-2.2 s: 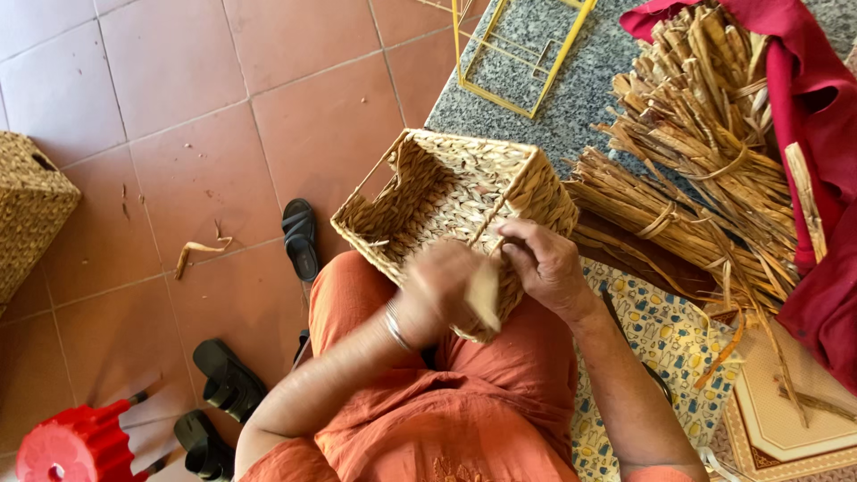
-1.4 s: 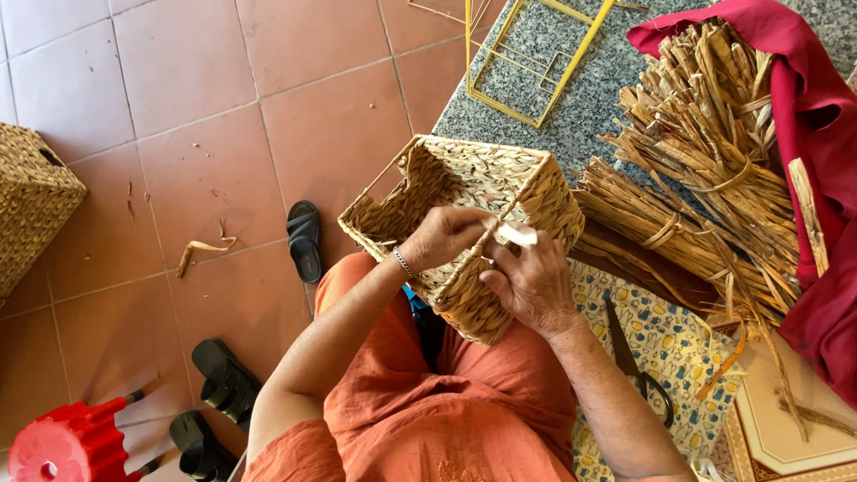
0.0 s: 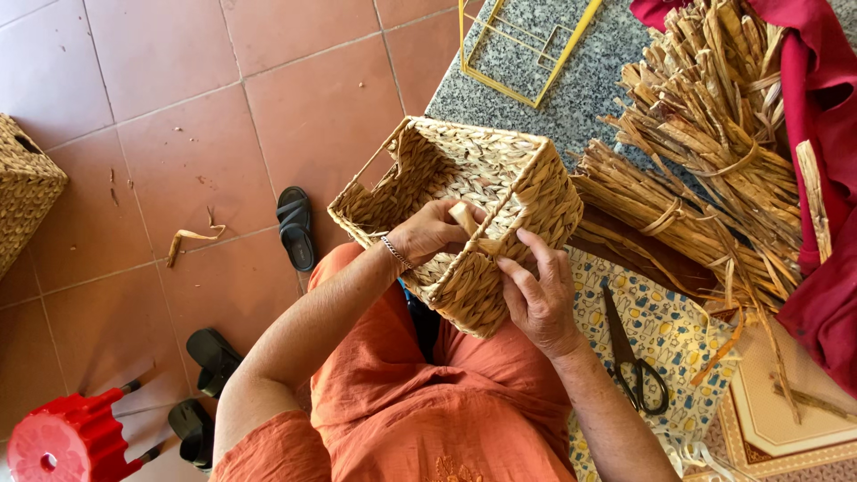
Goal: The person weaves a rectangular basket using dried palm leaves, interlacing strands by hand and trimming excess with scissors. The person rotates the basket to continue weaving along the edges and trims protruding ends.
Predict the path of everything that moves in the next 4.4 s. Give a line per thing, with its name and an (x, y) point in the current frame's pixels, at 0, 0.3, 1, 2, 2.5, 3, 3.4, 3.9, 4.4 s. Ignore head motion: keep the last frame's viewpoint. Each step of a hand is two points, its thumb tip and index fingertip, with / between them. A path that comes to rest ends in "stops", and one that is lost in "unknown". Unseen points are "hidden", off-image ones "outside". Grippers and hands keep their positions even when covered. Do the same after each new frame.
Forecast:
dried palm leaf strand: (467, 221) (465, 222) (473, 226) (528, 304) (527, 308) (507, 282) (490, 246) (483, 205) hidden
left hand: (476, 236)/(484, 219) (478, 247)/(488, 229) (489, 246)/(493, 240) (468, 231)/(486, 221) (475, 264)/(489, 229) (480, 259)/(485, 210) (460, 241)/(485, 227) (474, 244)/(493, 217) (462, 223)/(458, 165)
right hand: (502, 273)/(502, 260) (506, 272)/(505, 258) (496, 269)/(512, 254) (573, 352)/(572, 362) (593, 296)/(536, 305) (508, 301)/(509, 311) (512, 278)/(499, 263) (486, 242)/(494, 241) (502, 253)/(515, 229)

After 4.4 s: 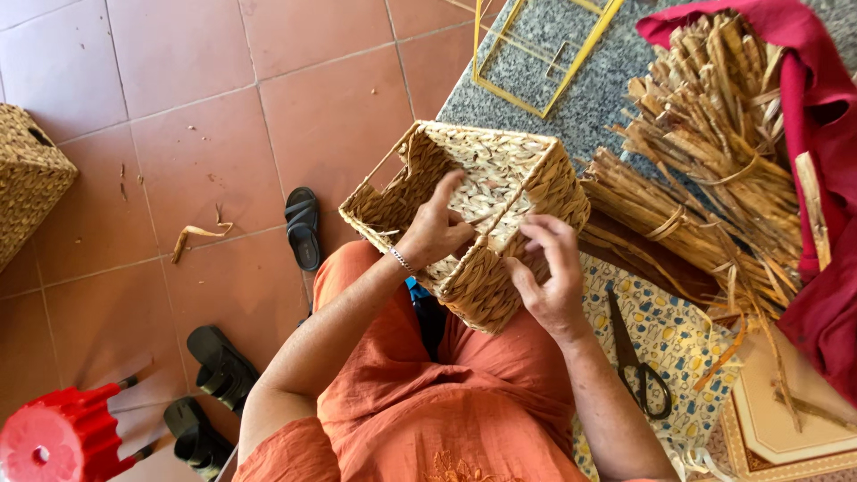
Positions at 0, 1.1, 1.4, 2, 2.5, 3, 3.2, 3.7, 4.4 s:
dried palm leaf strand: hidden (466, 228) (466, 229) (465, 225) (460, 227) (464, 226) (468, 226) (470, 228) (497, 291)
left hand: (467, 226)/(463, 169) (470, 240)/(473, 227) (476, 244)/(479, 232) (475, 254)/(485, 243) (470, 246)/(483, 233) (470, 248)/(487, 239) (479, 250)/(485, 243) (471, 250)/(488, 236) (487, 272)/(489, 217)
right hand: (506, 255)/(520, 232) (503, 282)/(496, 264) (506, 281)/(496, 265) (507, 285)/(497, 266) (495, 282)/(501, 268) (493, 272)/(504, 258) (492, 268)/(505, 257) (490, 266)/(500, 268) (522, 336)/(518, 341)

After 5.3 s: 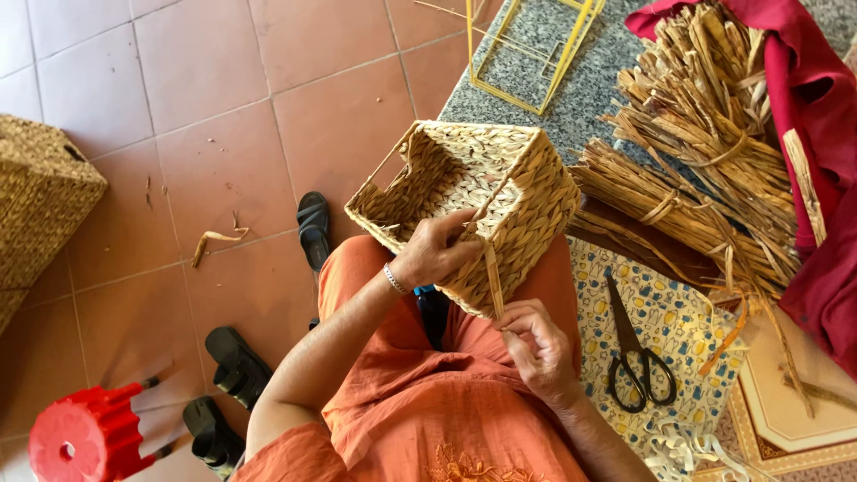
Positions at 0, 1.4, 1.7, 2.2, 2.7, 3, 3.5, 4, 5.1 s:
woven rectangular basket: (463, 208) (468, 211) (466, 214) (466, 212) (468, 209) (466, 216) (463, 211) (465, 204) (393, 236)
black-handled scissors: (631, 348) (631, 348) (631, 348) (631, 348) (631, 348) (631, 348) (633, 340) (640, 341) (643, 296)
dried palm leaf strand: (493, 278) (486, 260) (495, 259) (498, 257) hidden hidden hidden hidden hidden
left hand: (478, 246)/(481, 213) (466, 277)/(470, 270) (454, 249)/(458, 266) (474, 264)/(484, 255) (465, 255)/(470, 249) (435, 262)/(435, 263) (455, 267)/(470, 237) (459, 252)/(452, 246) (418, 344)/(409, 340)
right hand: (510, 331)/(508, 333) (483, 283)/(478, 270) (482, 276)/(487, 274) (480, 275)/(488, 279) (484, 284)/(504, 268) (484, 294)/(516, 240) (623, 356)/(643, 336) (636, 384)/(661, 357) (639, 326)/(644, 264)

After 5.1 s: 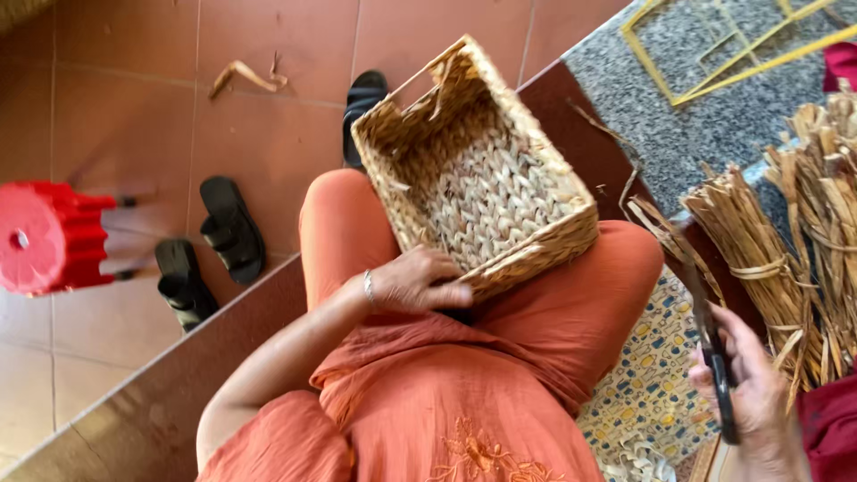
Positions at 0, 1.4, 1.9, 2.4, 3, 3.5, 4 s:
woven rectangular basket: (473, 174) (459, 159) (462, 155) (463, 155) (466, 163) (462, 162) (469, 163)
black-handled scissors: (710, 341) (487, 242) (493, 247) (494, 251) (558, 220) (528, 229) (537, 234)
left hand: (462, 299)/(447, 288) (460, 267)/(462, 243) (459, 260)/(465, 245) (460, 242)/(464, 228) (522, 224)/(510, 217) (526, 215)/(522, 220) (518, 216)/(518, 220)
right hand: (685, 363)/(715, 307) (492, 274)/(516, 240) (491, 285)/(517, 243) (488, 274)/(517, 251) (563, 252)/(590, 208) (536, 256)/(570, 224) (548, 258)/(578, 230)

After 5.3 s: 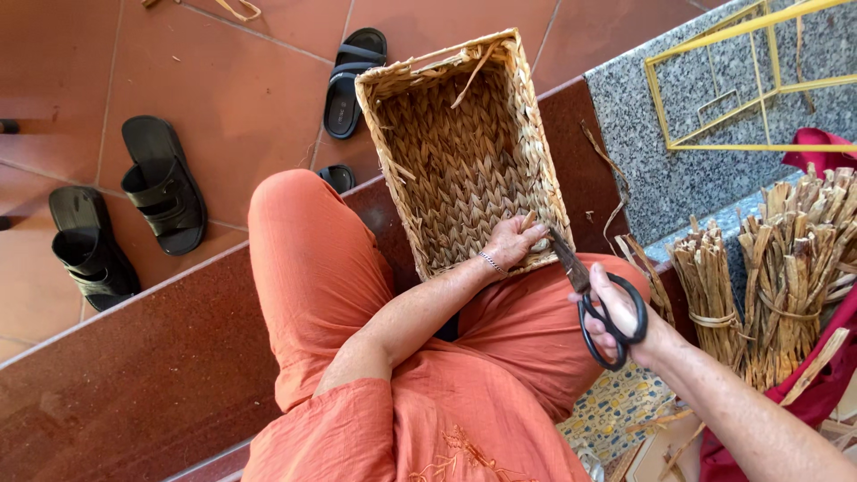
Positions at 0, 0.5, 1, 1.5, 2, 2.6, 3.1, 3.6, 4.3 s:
black-handled scissors: (589, 295) (593, 306) (575, 259) (555, 215) (573, 244) (557, 246) (554, 245) (559, 259) (539, 207)
left hand: (546, 226)/(542, 231) (506, 194)/(511, 191) (521, 173)/(521, 176) (518, 173)/(515, 178) (503, 191)/(511, 173) (519, 184)/(517, 185) (520, 183)/(516, 183) (505, 199)/(503, 190) (505, 144)/(501, 149)
right hand: (599, 262)/(571, 302) (599, 288)/(571, 310) (586, 253)/(575, 283) (562, 203)/(547, 229) (577, 242)/(565, 261) (555, 228)/(548, 259) (540, 238)/(544, 263) (546, 250)/(553, 278) (535, 195)/(529, 220)

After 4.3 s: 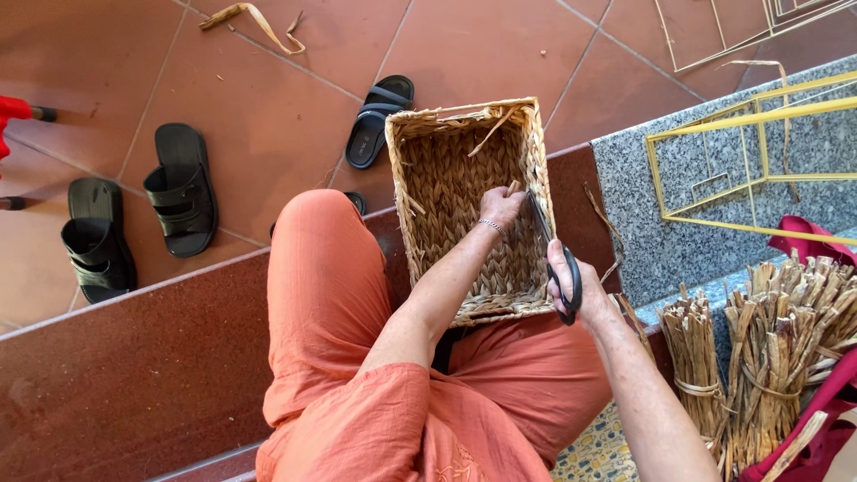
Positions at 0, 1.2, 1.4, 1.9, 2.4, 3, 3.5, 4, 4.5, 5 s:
woven rectangular basket: (473, 210) (492, 214) (492, 214) (490, 199) (467, 261) (438, 252) (427, 248) (424, 244) (426, 245) (417, 249)
black-handled scissors: (554, 254) (566, 300) (587, 301) (613, 276) (644, 226) (573, 253) (595, 315) (579, 332) (574, 340) (583, 340)
left hand: (524, 193)/(518, 198) (474, 201)/(484, 182) (424, 194)/(376, 150) (429, 229)/(421, 198) (389, 268)/(396, 220) (400, 209)/(401, 183) (507, 269)/(510, 245) (509, 267)/(505, 269) (492, 251)/(490, 251) (518, 248)/(510, 251)
right hand: (553, 242)/(541, 266) (552, 313)/(549, 304) (572, 316)/(570, 303) (596, 289)/(594, 277) (620, 246)/(630, 223) (563, 262)/(565, 247) (615, 313)/(583, 319) (601, 308)/(565, 336) (576, 333)/(561, 348) (593, 340)/(568, 348)

